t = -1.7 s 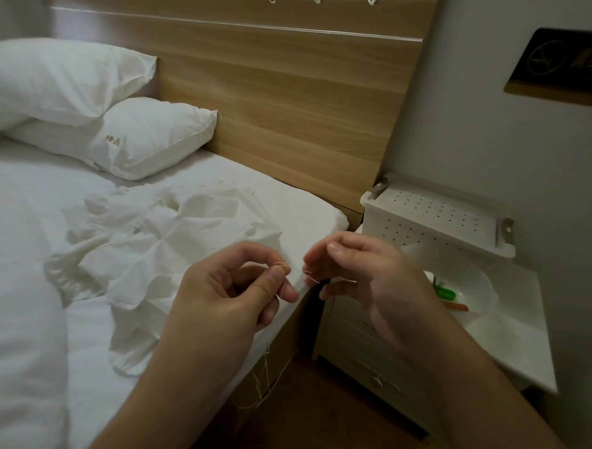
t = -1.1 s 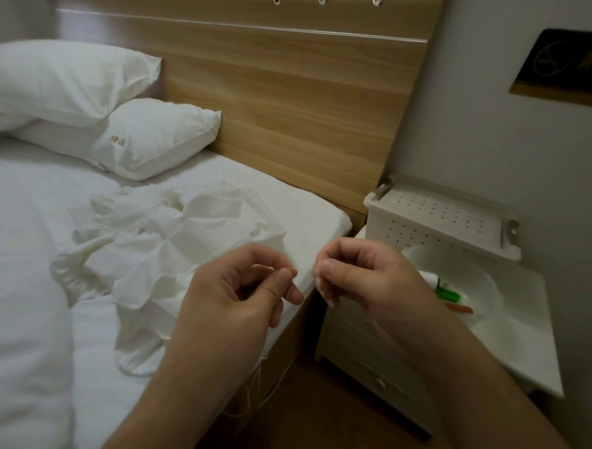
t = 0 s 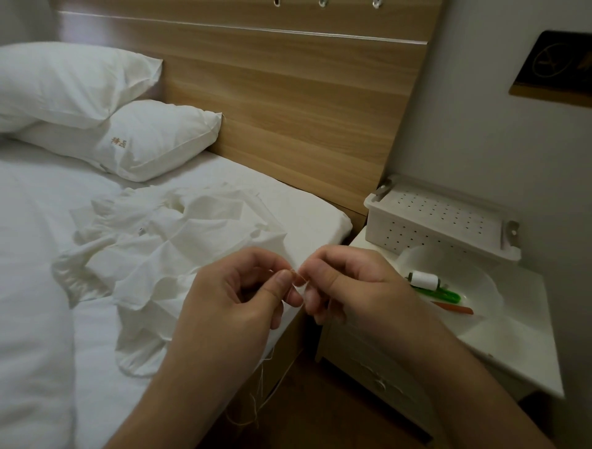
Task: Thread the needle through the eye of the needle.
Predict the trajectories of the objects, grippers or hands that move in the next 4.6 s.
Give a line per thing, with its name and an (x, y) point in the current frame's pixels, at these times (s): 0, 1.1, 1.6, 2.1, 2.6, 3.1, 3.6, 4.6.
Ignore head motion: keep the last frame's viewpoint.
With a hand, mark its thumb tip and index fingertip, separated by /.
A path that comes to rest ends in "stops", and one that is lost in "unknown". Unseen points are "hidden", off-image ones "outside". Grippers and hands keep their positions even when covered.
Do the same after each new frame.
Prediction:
white thread: (262, 370) (259, 376) (264, 376) (290, 363) (290, 358) (286, 366) (274, 373) (247, 387)
left hand: (285, 275)/(294, 283) (280, 270)/(289, 279) (286, 280)/(299, 292) (300, 270)/(321, 301) (300, 271)/(310, 269) (297, 269)/(311, 287) (302, 281)/(314, 305) (298, 294)/(305, 315)
right hand: (309, 262)/(297, 284) (295, 285)/(290, 280) (322, 268)/(315, 273) (324, 265)/(314, 273) (311, 275)/(303, 280) (306, 282)/(299, 287) (321, 256)/(315, 261) (299, 289)/(302, 292)

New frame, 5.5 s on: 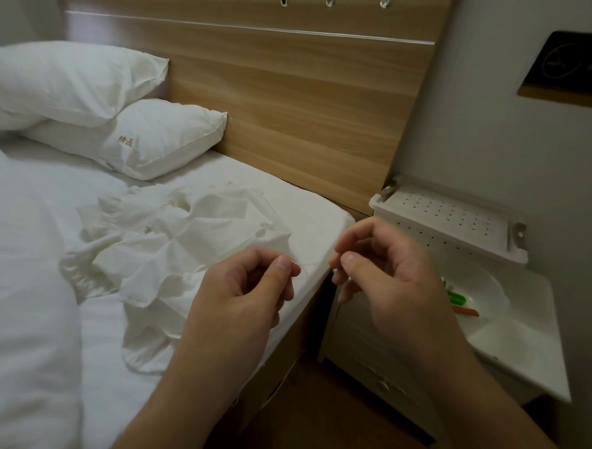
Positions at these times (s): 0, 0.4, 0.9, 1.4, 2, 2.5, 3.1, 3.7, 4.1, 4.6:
white thread: (274, 368) (281, 361) (317, 290) (278, 365) hidden hidden (283, 364) (272, 371) (272, 367) (272, 371)
left hand: (287, 261)/(304, 278) (295, 265)/(310, 281) (304, 275)/(315, 294) (296, 269)/(309, 282) (300, 274)/(308, 284) (297, 272)/(308, 279) (294, 265)/(313, 278) (289, 263)/(305, 275) stops
right hand: (343, 254)/(336, 252) (319, 269)/(314, 274) (330, 257)/(323, 265) (327, 264)/(335, 250) (310, 272)/(303, 265) (316, 271)/(307, 284) (313, 267)/(305, 274) (299, 277)/(299, 269) (315, 280)/(310, 271) (295, 279)/(304, 275)

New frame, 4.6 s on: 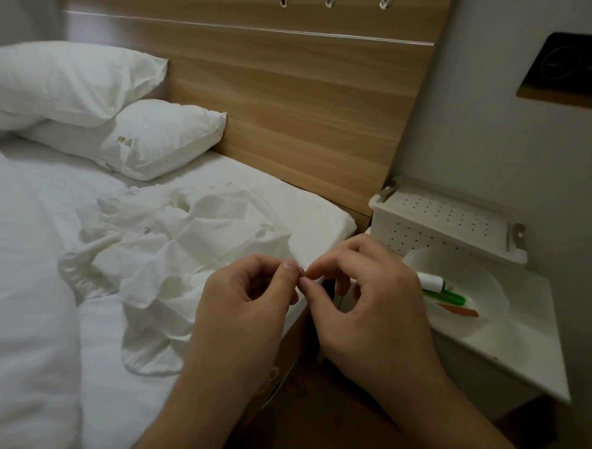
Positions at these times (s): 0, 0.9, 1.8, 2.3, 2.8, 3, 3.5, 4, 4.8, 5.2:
white thread: (273, 373) (269, 369) hidden hidden (309, 330) (322, 304) (326, 249) (314, 285) (295, 344) (340, 258)
left hand: (291, 261)/(305, 273) (287, 261)/(304, 273) (269, 251)/(283, 259) (269, 251)/(284, 265) (278, 260)/(293, 269) (287, 266)/(300, 280) (305, 279)/(316, 290) (290, 272)/(310, 292) (298, 278)/(313, 301) (319, 290)/(331, 315)
right hand: (295, 280)/(305, 276) (330, 268)/(311, 264) (320, 279)/(318, 297) (353, 255)/(339, 249) (298, 278)/(293, 290) (314, 265)/(309, 279) (360, 221)/(348, 237) (384, 253)/(368, 226) (319, 285)/(316, 287) (362, 235)/(359, 247)

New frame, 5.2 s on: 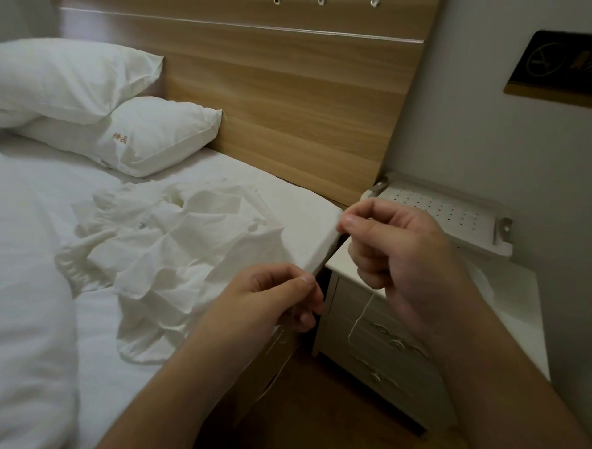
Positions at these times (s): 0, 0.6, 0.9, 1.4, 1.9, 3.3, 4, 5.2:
white thread: (326, 248) (335, 238) (346, 228) (358, 213) (365, 209) (308, 335) (352, 334) (290, 346)
left hand: (306, 279)/(317, 303) (326, 300)/(329, 318) (324, 301)/(326, 320) (313, 306)/(313, 321) (296, 308)/(306, 331) (314, 249)/(316, 281) (288, 267)/(302, 274) (281, 286)/(280, 295)
right hand: (346, 225)/(343, 237) (376, 206)/(357, 206) (391, 197)/(374, 192) (412, 190)/(390, 173) (423, 188)/(404, 163) (297, 282)/(297, 239) (345, 239)/(342, 256) (283, 295)/(262, 287)

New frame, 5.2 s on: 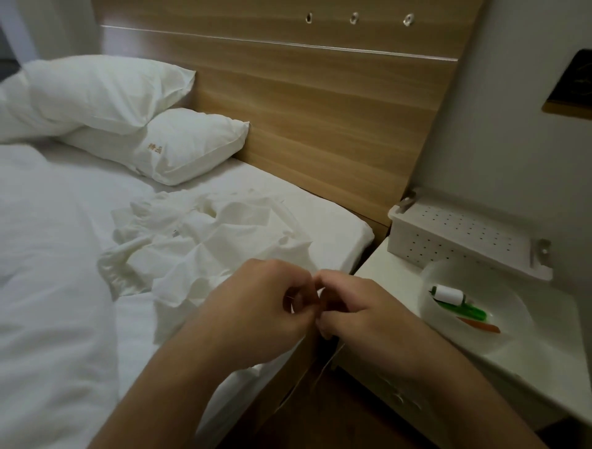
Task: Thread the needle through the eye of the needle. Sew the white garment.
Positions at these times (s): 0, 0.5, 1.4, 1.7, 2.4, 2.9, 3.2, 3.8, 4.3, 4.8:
sewing needle: hidden (292, 252) (287, 219) (310, 192) (273, 216) (283, 234) (274, 241) (290, 233) (239, 287) hidden
white thread: (326, 366) (310, 340) (309, 287) (309, 268) (281, 281) (271, 259) (269, 256) hidden hidden hidden
white garment: (204, 255) (204, 255) (206, 276) (191, 254) (175, 279) (168, 282) (159, 282) (160, 281) (154, 291) (166, 281)
left hand: (317, 303)/(316, 313) (173, 278)/(174, 315) (153, 250)/(167, 251) (54, 180)/(72, 182) (51, 197)/(76, 215) (45, 206)/(60, 217) (27, 207)/(41, 217) (14, 201)/(21, 214) (7, 203)/(16, 214) outside
right hand: (318, 312)/(298, 304) (299, 265)/(292, 288) (295, 232)/(280, 246) (311, 204)/(290, 209) (290, 232)/(271, 242) (270, 258)/(282, 284) (244, 293)/(269, 291) (271, 271)/(287, 286) (246, 331)/(247, 319) (286, 276)/(302, 280)

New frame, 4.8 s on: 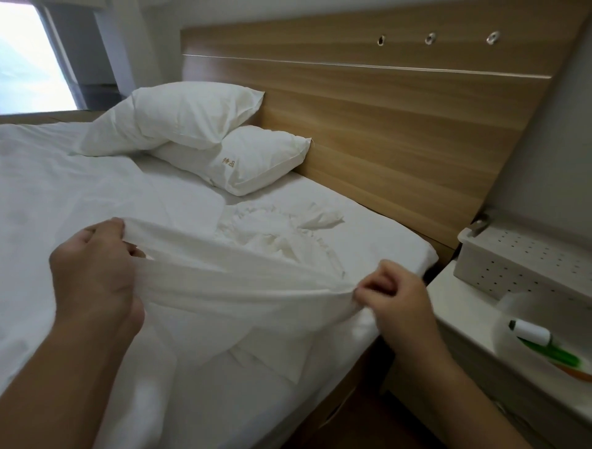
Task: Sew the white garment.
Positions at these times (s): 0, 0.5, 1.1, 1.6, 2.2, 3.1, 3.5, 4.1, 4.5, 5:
sewing needle: hidden hidden (390, 233) (367, 242) hidden hidden hidden hidden hidden hidden
white garment: (254, 287) (277, 269) (275, 293) (275, 295) (257, 290) (281, 282) (289, 282) (287, 284) (284, 284) (292, 285)
left hand: (126, 213)/(126, 221) (131, 200)/(133, 209) (156, 213)/(162, 228) (160, 211)/(172, 228) (158, 212)/(162, 225) (170, 210)/(182, 218) (197, 230)/(198, 218) (197, 225)/(195, 203) (194, 222)/(193, 218) (205, 223)/(206, 222)
right hand: (359, 293)/(376, 299) (428, 219)/(479, 239) (394, 244)/(396, 284) (374, 264)/(356, 280) (309, 302)/(317, 284) (380, 256)/(384, 256) (398, 246)/(402, 249) (396, 248)/(399, 249) (392, 255)/(395, 256) (419, 240)/(417, 245)

